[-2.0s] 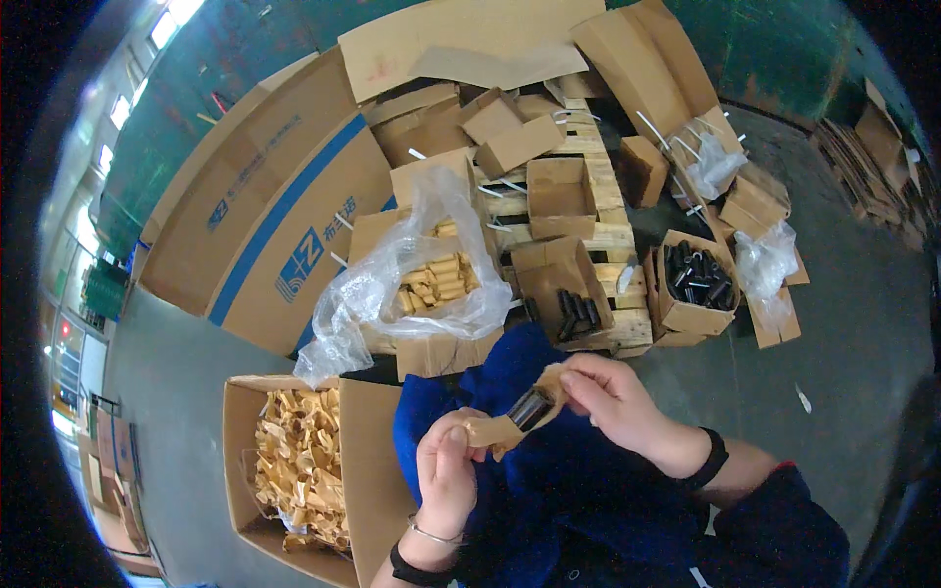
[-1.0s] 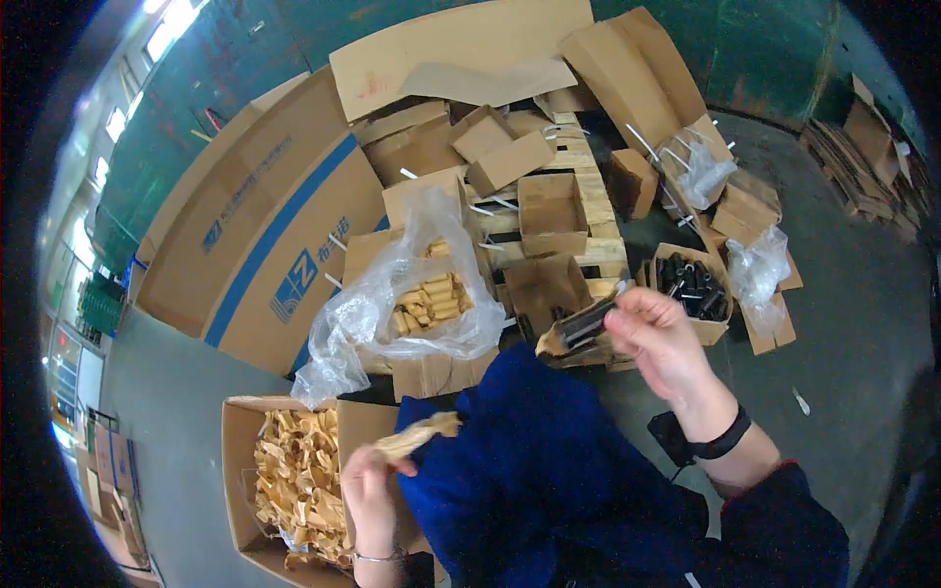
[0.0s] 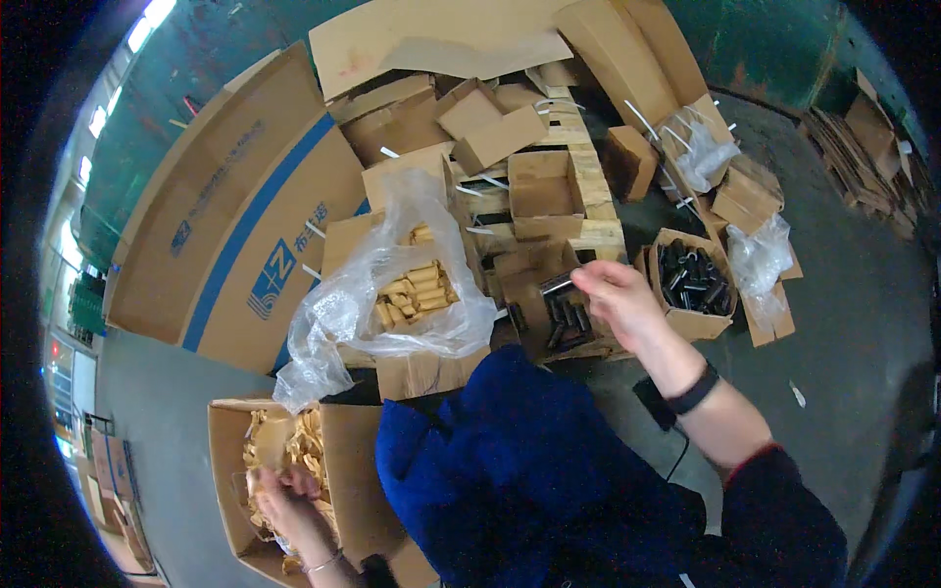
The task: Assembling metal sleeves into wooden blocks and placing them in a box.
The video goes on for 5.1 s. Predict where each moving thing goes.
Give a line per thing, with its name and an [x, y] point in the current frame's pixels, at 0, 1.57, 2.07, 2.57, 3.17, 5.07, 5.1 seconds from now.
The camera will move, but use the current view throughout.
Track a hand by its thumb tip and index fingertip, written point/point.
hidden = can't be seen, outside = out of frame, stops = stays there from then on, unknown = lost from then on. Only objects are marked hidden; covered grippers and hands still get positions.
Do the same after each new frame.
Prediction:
black metal sleeve: hidden hidden hidden [465, 404] [507, 460] [520, 480] [520, 481]
brown paper wrapper: hidden hidden hidden [460, 402] [500, 482] [514, 485] [514, 486]
left hand: [263, 460]/[290, 476] [414, 317]/[411, 306] [408, 293]/[401, 284] [458, 426]/[446, 391] [500, 489]/[496, 486] [478, 492]/[483, 477] [478, 491]/[484, 477]
right hand: [584, 277]/[583, 279] [509, 439]/[495, 407] [515, 428]/[501, 398] [494, 403]/[488, 375] [521, 486]/[521, 476] [528, 510]/[531, 486] [528, 510]/[530, 486]

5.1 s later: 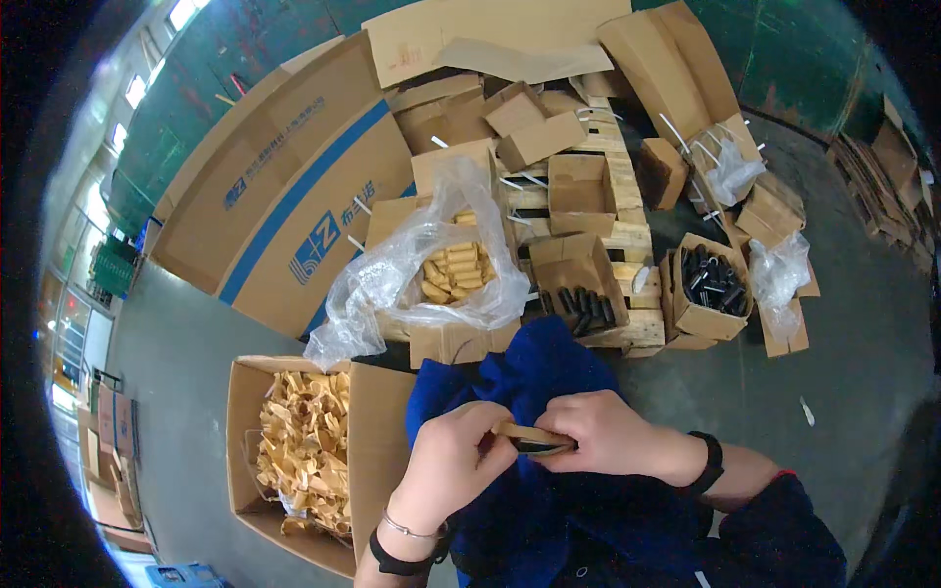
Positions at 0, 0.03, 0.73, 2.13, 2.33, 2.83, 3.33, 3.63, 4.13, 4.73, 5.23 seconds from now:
black metal sleeve: [535, 444] [535, 445] [541, 428] hidden hidden [593, 272] stops
black metal sleeve: hidden hidden hidden hidden hidden hidden [434, 294] [476, 408] [512, 421] [487, 441] [530, 464]
brown paper wrapper: hidden hidden hidden hidden hidden hidden [434, 294] [477, 404] [512, 420] [487, 441] [532, 467]
left hand: [499, 437]/[505, 423] [499, 436]/[506, 423] [511, 430]/[533, 423] [280, 484]/[259, 469] [284, 437]/[262, 410] [448, 296]/[448, 290] [435, 303]/[439, 291] [473, 415]/[492, 395] [508, 427]/[506, 414] [445, 431]/[433, 434] [512, 445]/[503, 436]
right hand: [542, 463]/[547, 440] [542, 462]/[546, 440] [536, 452]/[532, 411] [271, 355]/[274, 352] [372, 390]/[361, 366] [541, 390]/[527, 363] [530, 368]/[521, 329] [504, 393]/[495, 369] [532, 421]/[534, 410] [617, 317]/[615, 336] [542, 458]/[522, 444]

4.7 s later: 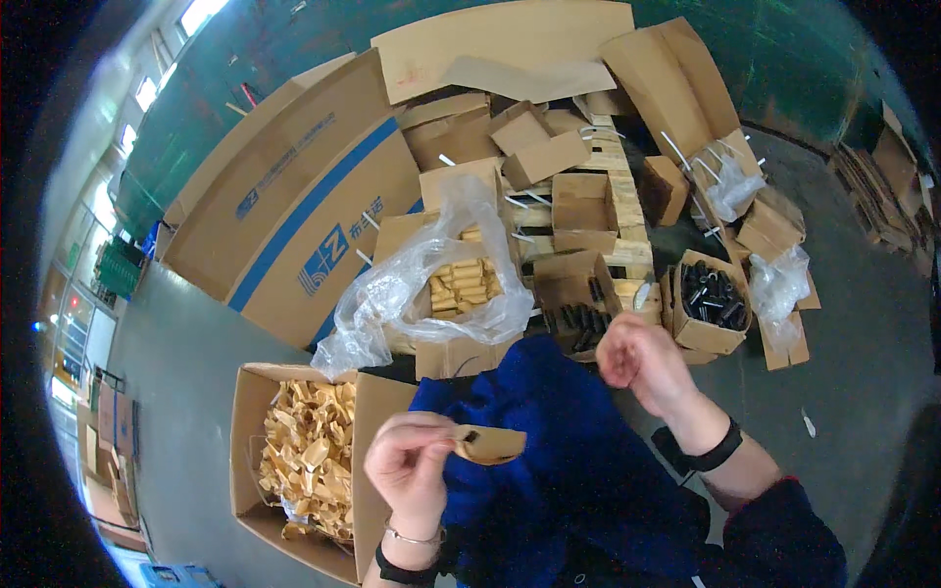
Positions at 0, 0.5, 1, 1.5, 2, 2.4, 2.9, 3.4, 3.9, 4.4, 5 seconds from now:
black metal sleeve: [490, 444] [530, 468] [550, 435] [547, 434] [538, 440] [541, 437] [548, 439] [490, 430] [498, 436] [536, 451] [519, 349]
brown paper wrapper: [490, 444] [532, 470] [548, 429] [546, 433] [536, 437] [540, 434] [552, 440] [505, 418] [507, 425] [527, 438] [535, 445]
left hand: [449, 433]/[439, 437] [513, 448]/[505, 440] [532, 447]/[521, 436] [530, 437]/[527, 431] [513, 439]/[513, 451] [528, 443]/[520, 450] [532, 450]/[525, 450] [466, 437]/[482, 446] [477, 439]/[487, 452] [522, 469]/[513, 467] [520, 460]/[517, 456]
right hand: [615, 328]/[613, 346] [542, 461]/[523, 449] [546, 457]/[559, 428] [549, 455]/[557, 425] [540, 463]/[544, 428] [547, 452]/[558, 432] [551, 429]/[558, 421] [608, 339]/[602, 354] [565, 371]/[570, 385] [539, 468]/[525, 444] [527, 410]/[543, 416]

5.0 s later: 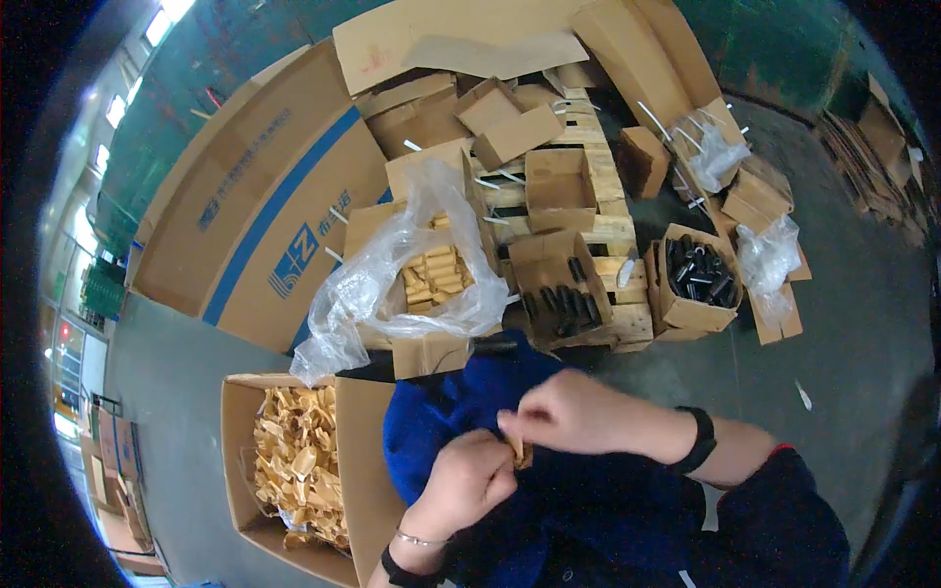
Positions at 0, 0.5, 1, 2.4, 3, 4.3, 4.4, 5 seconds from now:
black metal sleeve: [494, 347] hidden hidden hidden hidden [565, 269] [572, 266] [541, 272]
brown paper wrapper: [518, 448] [320, 430] [283, 434] hidden hidden hidden hidden hidden
left hand: [503, 465]/[500, 461] [296, 463]/[311, 457] [268, 449]/[273, 449] [363, 564]/[371, 568] [341, 561]/[351, 564] [293, 453]/[298, 468] [298, 442]/[307, 454] [390, 411]/[430, 400]
right hand: [506, 414]/[525, 417] [595, 301]/[604, 303] [563, 364]/[563, 366] [467, 379]/[468, 376] [528, 460]/[520, 453] [562, 250]/[566, 262] [564, 248]/[570, 258] [409, 477]/[380, 454]

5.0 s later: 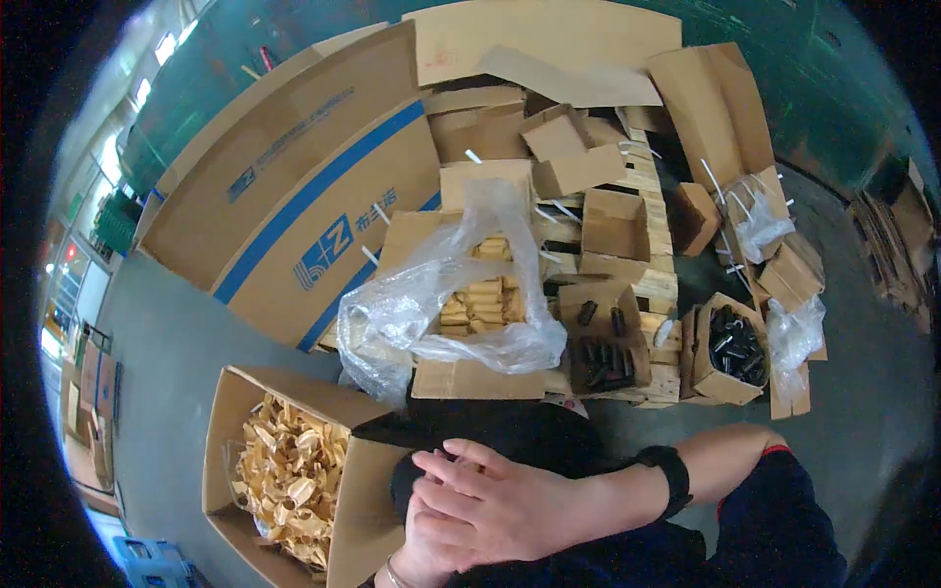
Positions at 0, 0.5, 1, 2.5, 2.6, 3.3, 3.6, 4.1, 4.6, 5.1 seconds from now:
black metal sleeve: hidden hidden [436, 395] [490, 560] [495, 556] [470, 532] [460, 560] [503, 551] [518, 527] [518, 525]
brown paper wrapper: hidden hidden [436, 395] [490, 560] [495, 556] [470, 532] [461, 560] [506, 551] [518, 526] [517, 524]
left hand: [427, 460]/[473, 454] [244, 495]/[237, 493] [426, 458]/[392, 415] [451, 556]/[442, 562] [466, 555]/[456, 559] [426, 532]/[421, 539] [413, 549]/[406, 543] [473, 542]/[466, 540] [501, 529]/[494, 518] [493, 530]/[491, 523]
right hand: [450, 539]/[421, 515] [480, 315]/[482, 311] [445, 392]/[435, 361] [566, 415]/[569, 442] [560, 423]/[565, 452] [535, 519]/[539, 529] [550, 502]/[528, 505] [513, 515]/[506, 532] [508, 555]/[521, 530] [514, 547]/[528, 525]

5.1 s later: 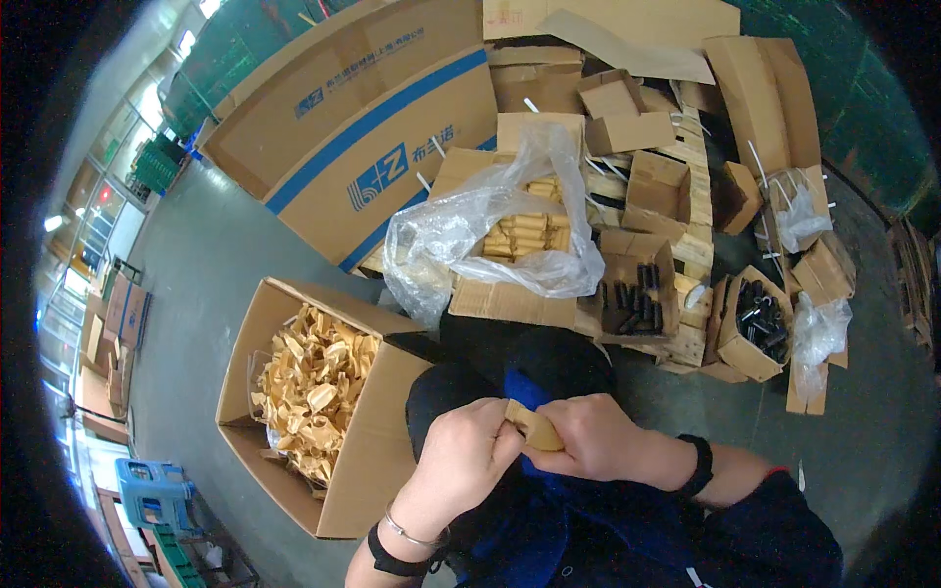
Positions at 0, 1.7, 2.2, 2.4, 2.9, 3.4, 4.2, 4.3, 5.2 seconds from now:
black metal sleeve: [535, 429] [480, 431] [535, 463] [545, 452] [633, 268] hidden hidden hidden hidden
brown paper wrapper: [535, 428] [498, 437] [531, 465] [534, 449] [367, 381] hidden hidden hidden hidden
left hand: [511, 427]/[510, 422] [429, 418]/[459, 414] [501, 439]/[523, 453] [504, 430]/[528, 439] [332, 386]/[341, 401] [280, 424]/[293, 436] [364, 411]/[332, 380] [375, 425]/[350, 392] [323, 381]/[321, 374]
right hand: [527, 454]/[545, 435] [607, 359]/[581, 363] [556, 481]/[558, 459] [568, 476]/[570, 453] [639, 258]/[645, 265] [630, 199]/[618, 213] [436, 216]/[436, 236] [487, 224]/[491, 232] [507, 209]/[506, 200]

